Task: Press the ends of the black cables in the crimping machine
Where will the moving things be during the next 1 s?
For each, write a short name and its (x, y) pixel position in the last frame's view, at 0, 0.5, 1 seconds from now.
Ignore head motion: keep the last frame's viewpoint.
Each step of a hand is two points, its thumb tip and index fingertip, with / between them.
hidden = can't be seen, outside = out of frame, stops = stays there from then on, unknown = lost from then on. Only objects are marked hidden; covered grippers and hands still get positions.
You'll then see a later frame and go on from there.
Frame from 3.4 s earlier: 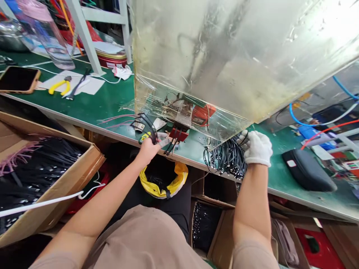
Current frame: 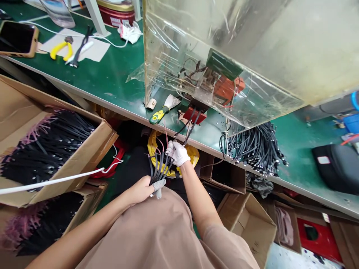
bunch of black cables with pink wire ends: (160, 167) (140, 165) (169, 108)
left hand: (168, 183)/(156, 196) (152, 190)/(148, 205) (192, 128)/(177, 127)
right hand: (172, 139)/(172, 143) (181, 139)/(182, 143) (198, 143)/(196, 140)

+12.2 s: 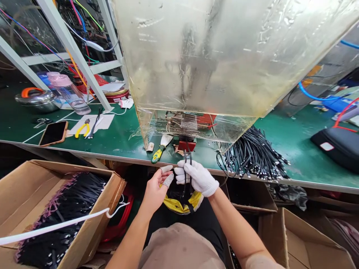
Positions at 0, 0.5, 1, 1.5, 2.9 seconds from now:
pair of black cables: (188, 172) (186, 169) (187, 167) (185, 156) (182, 153)
right hand: (184, 166)/(180, 165) (183, 173)/(178, 173) (185, 168)/(180, 169) (181, 147)/(179, 145) (238, 144)/(236, 144)

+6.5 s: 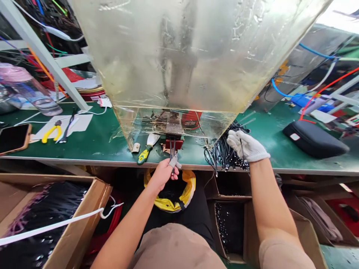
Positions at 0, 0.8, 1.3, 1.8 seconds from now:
pair of black cables: (172, 149) (127, 180) (150, 163) (120, 173)
pair of black cables: (240, 140) (247, 133) (165, 161) (178, 172)
left hand: (177, 163)/(176, 166) (122, 213)/(135, 220) (160, 177)/(163, 175) (138, 189)/(146, 187)
right hand: (235, 130)/(237, 130) (247, 125)/(238, 126) (164, 184)/(163, 182) (179, 183)/(172, 183)

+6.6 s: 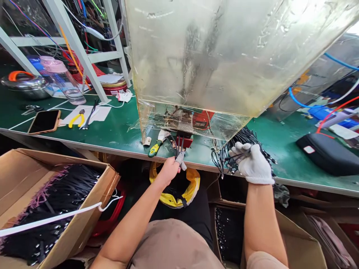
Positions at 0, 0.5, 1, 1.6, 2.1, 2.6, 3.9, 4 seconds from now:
pair of black cables: (172, 143) (168, 146) (64, 201) (128, 171) (128, 173) (140, 178) (125, 184) (128, 182)
pair of black cables: (180, 146) (179, 147) (133, 184) (149, 171) (151, 169) (159, 177) (143, 174) (144, 170)
pair of black cables: (242, 153) (248, 145) (183, 172) (180, 156) (182, 153) (178, 151) stops
left hand: (184, 157)/(184, 169) (182, 155)/(180, 169) (133, 208)/(133, 240) (151, 182)/(152, 196) (151, 184)/(156, 199) (159, 192)/(158, 214) (151, 190)/(157, 194) (154, 187)/(159, 187)
right hand: (252, 142)/(246, 149) (242, 151)/(239, 148) (181, 182)/(176, 182) (176, 144)/(177, 146) (179, 141)/(177, 141) (175, 169)/(163, 187) (184, 182)/(184, 178) (187, 180)/(187, 178)

